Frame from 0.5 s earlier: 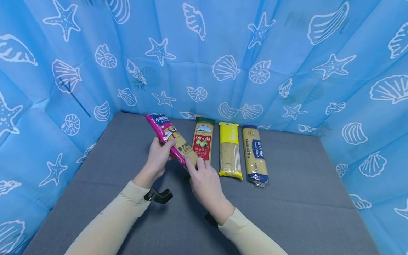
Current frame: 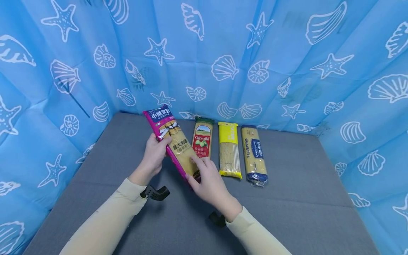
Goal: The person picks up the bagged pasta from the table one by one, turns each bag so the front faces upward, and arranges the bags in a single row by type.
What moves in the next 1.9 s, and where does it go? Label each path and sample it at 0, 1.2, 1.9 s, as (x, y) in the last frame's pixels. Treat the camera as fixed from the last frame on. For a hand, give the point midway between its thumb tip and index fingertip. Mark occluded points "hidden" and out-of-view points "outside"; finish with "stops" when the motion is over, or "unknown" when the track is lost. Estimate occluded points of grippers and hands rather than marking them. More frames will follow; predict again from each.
purple spaghetti bag: (175, 145) (178, 160) (177, 149)
left hand: (172, 133) (179, 147) (174, 150)
right hand: (191, 167) (191, 172) (185, 159)

